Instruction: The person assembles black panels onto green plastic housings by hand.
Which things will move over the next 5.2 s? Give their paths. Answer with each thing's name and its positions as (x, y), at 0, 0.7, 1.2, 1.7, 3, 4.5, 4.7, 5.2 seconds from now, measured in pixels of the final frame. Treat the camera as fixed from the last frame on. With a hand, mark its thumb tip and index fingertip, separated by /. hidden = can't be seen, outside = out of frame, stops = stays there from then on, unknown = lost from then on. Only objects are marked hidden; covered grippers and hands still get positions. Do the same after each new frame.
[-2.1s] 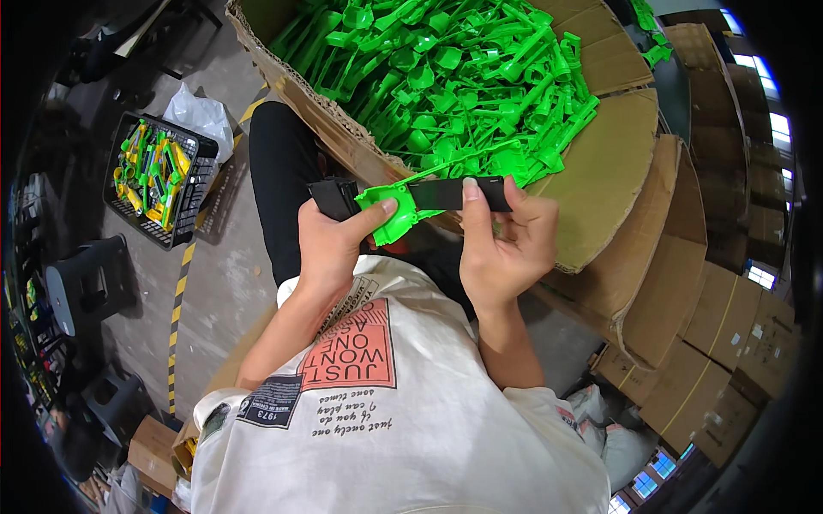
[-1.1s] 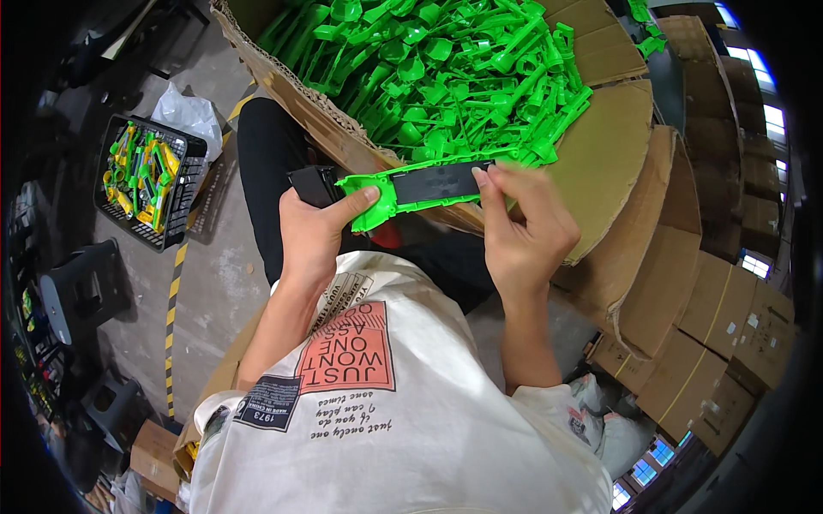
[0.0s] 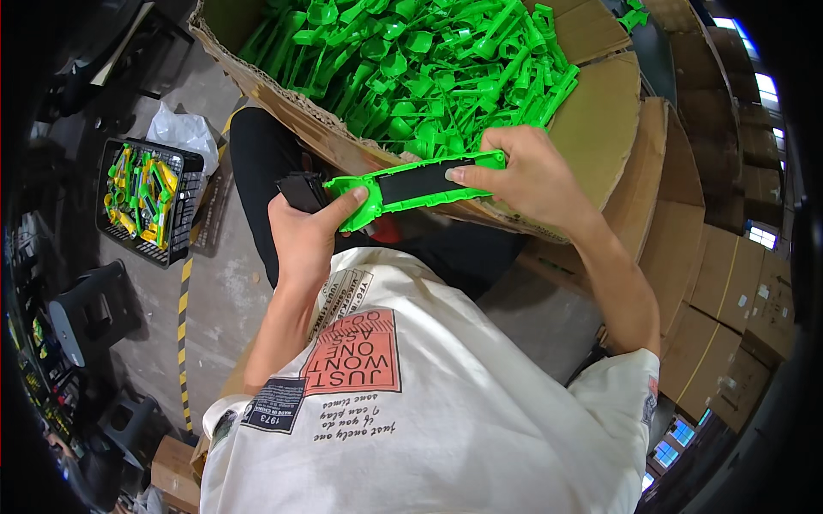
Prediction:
stack of black panels: (301, 191) (301, 191) (303, 190) (288, 198) (317, 224) (349, 175) (353, 176) (366, 190)
green plastic housing: (411, 186) (412, 188) (423, 192) (443, 211) hidden hidden hidden hidden
black panel: (423, 181) (423, 184) (437, 188) (451, 206) hidden hidden hidden hidden
green plastic housing: hidden hidden hidden hidden hidden (457, 202) (459, 197) (494, 183)
black panel: hidden hidden hidden hidden hidden (412, 192) (414, 189) (459, 164)
left hand: (361, 191)/(352, 192) (363, 193)/(340, 195) (361, 197)/(337, 197) (356, 205)/(324, 204) (345, 234)/(332, 216) (396, 195)/(380, 166) (401, 193)/(385, 165) (395, 196)/(382, 164)
right hand: (455, 177)/(495, 169) (456, 186)/(490, 171) (464, 176)/(467, 157) (566, 179)/(500, 171) (445, 117)/(443, 115) (418, 201)/(442, 185) (418, 191)/(455, 176) (449, 133)/(461, 145)

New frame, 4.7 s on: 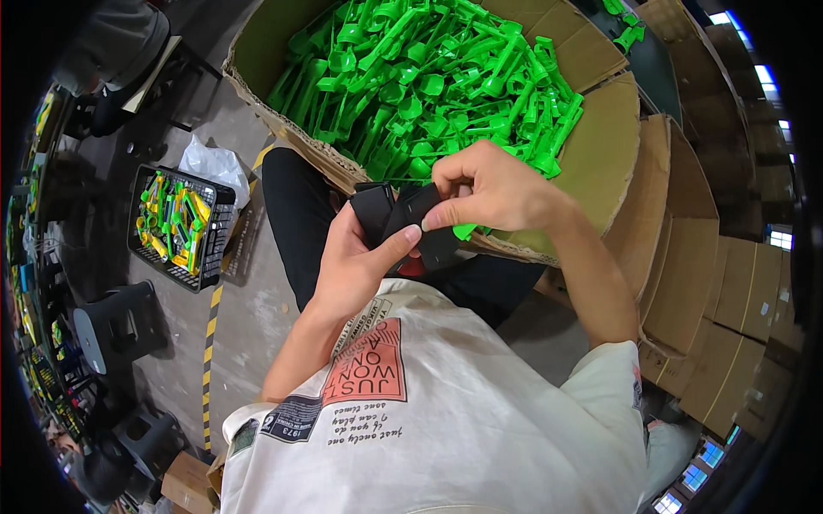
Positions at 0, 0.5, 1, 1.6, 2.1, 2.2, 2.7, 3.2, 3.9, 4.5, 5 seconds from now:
stack of black panels: (374, 215) (385, 226) (364, 247) (350, 253) (342, 254) (335, 252) (342, 228) (345, 231) (345, 232) (340, 222) (370, 212)
green plastic housing: (465, 230) (491, 216) (432, 229) (421, 177) (432, 187) (419, 222) (431, 211) (431, 215) (427, 216) (429, 208) (446, 208)
black panel: (427, 225) (461, 201) (389, 168) (480, 217) (459, 228) (461, 257) (505, 176) (435, 216) (442, 208) (438, 201) (452, 206)
left hand: (415, 229)/(402, 204) (410, 231)/(399, 203) (421, 253)/(406, 229) (393, 244)/(379, 229) (382, 253)/(383, 235) (326, 215)/(362, 213) (391, 228)/(382, 211) (394, 229)/(378, 222) (394, 225)/(380, 222) (389, 220)/(371, 217) (399, 217)/(377, 214)
right hand: (429, 226)/(462, 212) (450, 176)/(463, 185) (395, 143)/(398, 160) (503, 199)/(495, 185) (468, 194)/(462, 200) (455, 239)/(467, 244) (501, 165)/(515, 145) (446, 209)/(472, 210) (462, 196)/(481, 201) (473, 186)/(500, 158) (488, 202)/(503, 205)

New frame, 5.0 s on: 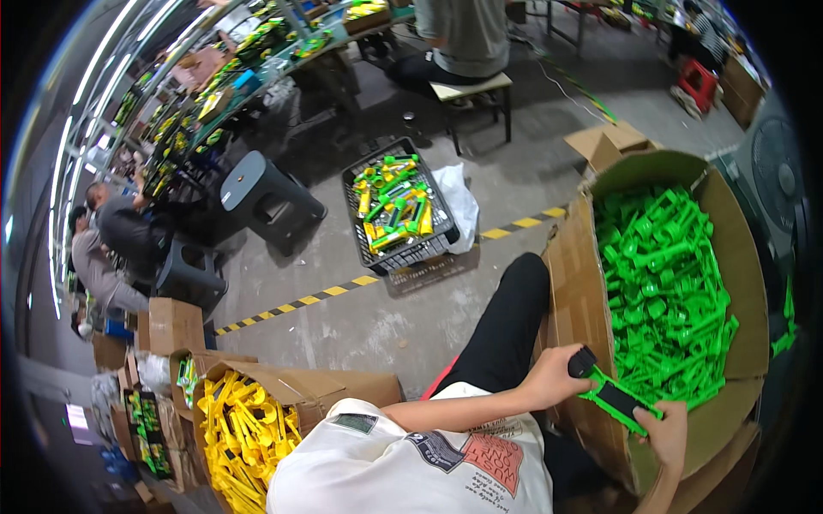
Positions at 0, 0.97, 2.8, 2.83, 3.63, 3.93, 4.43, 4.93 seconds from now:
stack of black panels: (581, 364) (544, 335) (571, 343) (572, 345) (548, 395) (535, 390) (556, 365) (545, 346)
green plastic housing: (617, 400) (613, 380) (617, 396) (619, 398) hidden hidden hidden hidden
black panel: (621, 401) (621, 384) (619, 395) (620, 397) hidden hidden hidden hidden
green plastic housing: hidden hidden hidden hidden hidden hidden (647, 306) (663, 270)
left hand: (594, 382)/(583, 368) (575, 358)/(568, 343) (592, 371)/(574, 357) (593, 373)/(575, 358) (559, 397)/(568, 389) (549, 404)/(555, 387) (574, 379)/(574, 362) (562, 349)/(559, 332)
right hand: (637, 415)/(642, 423) (684, 403)/(664, 372) (664, 410)/(647, 392) (667, 412)/(649, 393) (731, 405)/(735, 403) (612, 274)/(624, 249) (700, 297)/(694, 322) (622, 336)/(628, 331)

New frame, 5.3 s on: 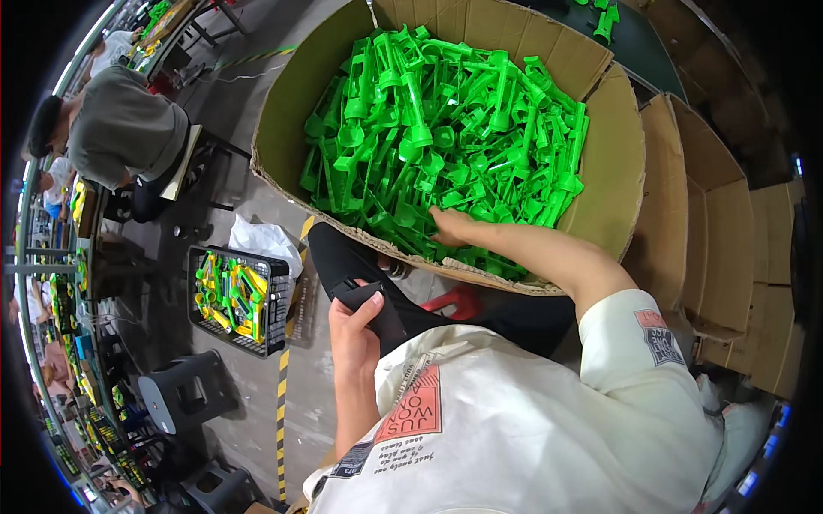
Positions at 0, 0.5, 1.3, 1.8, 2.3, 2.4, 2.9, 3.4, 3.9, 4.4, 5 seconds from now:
stack of black panels: (370, 311) (368, 296) (378, 309) (395, 297) (401, 296) (402, 297) (400, 292) (404, 285) (395, 283) (396, 283) (394, 298)
green plastic housing: hidden (411, 173) (443, 294) (459, 278) (467, 266) (467, 268) (469, 264) (469, 264) (461, 268) (465, 268) (475, 298)
black panel: hidden hidden (421, 251) (472, 268) (469, 274) (467, 278) (474, 258) (470, 262) (458, 267) (468, 266) (477, 297)
left hand: (378, 295)/(366, 285) (356, 267)/(356, 269) (409, 296)/(409, 288) (428, 281)/(421, 282) (439, 284)/(422, 283) (441, 285)/(424, 285) (443, 279)/(424, 284) (442, 273)/(416, 281) (432, 275)/(409, 281) (435, 278)/(422, 277) (442, 302)/(421, 307)
right hand: (436, 236)/(438, 217) (420, 171)/(408, 182) (432, 256)/(440, 246) (485, 260)/(508, 236) (479, 269)/(494, 256) (474, 273)/(490, 262) (487, 245)/(502, 238) (510, 234)/(524, 209) (486, 253)/(515, 242) (497, 241)/(484, 225) (545, 256)/(486, 251)

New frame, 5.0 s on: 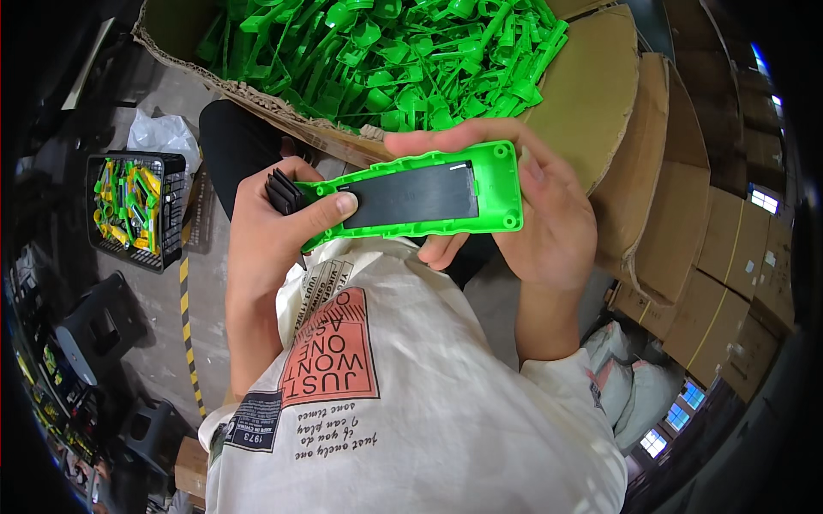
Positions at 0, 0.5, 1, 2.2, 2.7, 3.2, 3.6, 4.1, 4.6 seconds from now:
stack of black panels: (284, 193) (259, 199) (284, 196) (263, 176) (235, 183) (284, 218) (296, 195) (307, 192) (312, 190)
green plastic housing: (405, 197) (680, 149) hidden hidden hidden hidden hidden hidden hidden
black panel: (409, 195) (687, 165) hidden hidden hidden hidden hidden hidden hidden
green plastic housing: hidden hidden hidden (396, 218) (368, 210) (367, 204) (396, 165) (400, 165) (403, 159)
black panel: hidden hidden hidden (280, 159) (264, 152) (295, 117) (411, 173) (390, 176) (405, 154)
left hand: (353, 199)/(323, 206) (310, 187)/(300, 175) (274, 159)/(298, 168) (244, 143)/(259, 130) (231, 141)/(237, 125) (339, 219)/(314, 174) (340, 180)/(325, 172) (353, 179)/(336, 181) (356, 176)/(337, 181)
right hand: (543, 147)/(437, 126) (725, 244)/(713, 196) (610, 34)/(602, 26) (336, 168)/(350, 162) (313, 179)/(331, 165) (334, 130)/(350, 116) (449, 162)/(479, 158) (423, 173)/(438, 182) (442, 141)/(455, 151)

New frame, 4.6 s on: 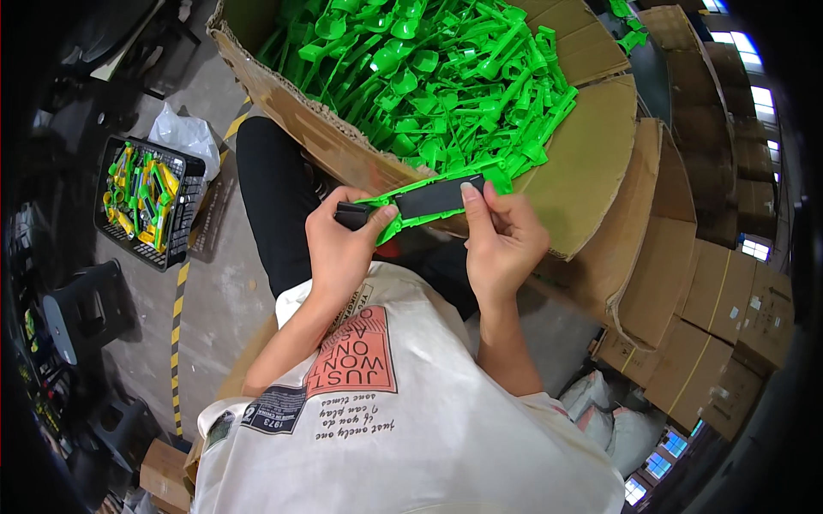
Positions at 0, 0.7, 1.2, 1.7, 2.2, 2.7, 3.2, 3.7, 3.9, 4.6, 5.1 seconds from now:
stack of black panels: (352, 215) (341, 208) (326, 195) (333, 193) (396, 265) (328, 268) (363, 223) (366, 222) (381, 230) (435, 285) (370, 256)
green plastic housing: (435, 200) (423, 199) (400, 192) (455, 192) hidden hidden hidden hidden hidden hidden hidden
black panel: (440, 197) (423, 199) (404, 192) (468, 193) hidden hidden hidden hidden hidden hidden hidden
green plastic housing: hidden hidden hidden hidden hidden hidden (530, 71) (522, 198) (517, 198) (519, 231) (490, 211)
black panel: hidden hidden hidden hidden hidden hidden (374, 228) (430, 227) (436, 234) (454, 209) (469, 214)
left hand: (393, 209)/(375, 210) (388, 204)/(360, 207) (372, 189)/(342, 191) (374, 200)/(363, 185) (408, 260)/(414, 251) (344, 253)/(342, 246) (382, 213)/(364, 209) (429, 220)/(413, 222) (440, 241)/(426, 238) (443, 239)/(456, 200) (421, 259)/(416, 222)
right hand: (471, 190)/(480, 199) (473, 198)/(487, 168) (435, 189)/(465, 174) (532, 192)/(513, 185) (627, 157)/(625, 152) (497, 66)/(494, 54) (537, 54)/(549, 55) (490, 239)/(467, 229) (441, 258)/(454, 250) (447, 234)/(463, 242) (467, 225)/(461, 238)

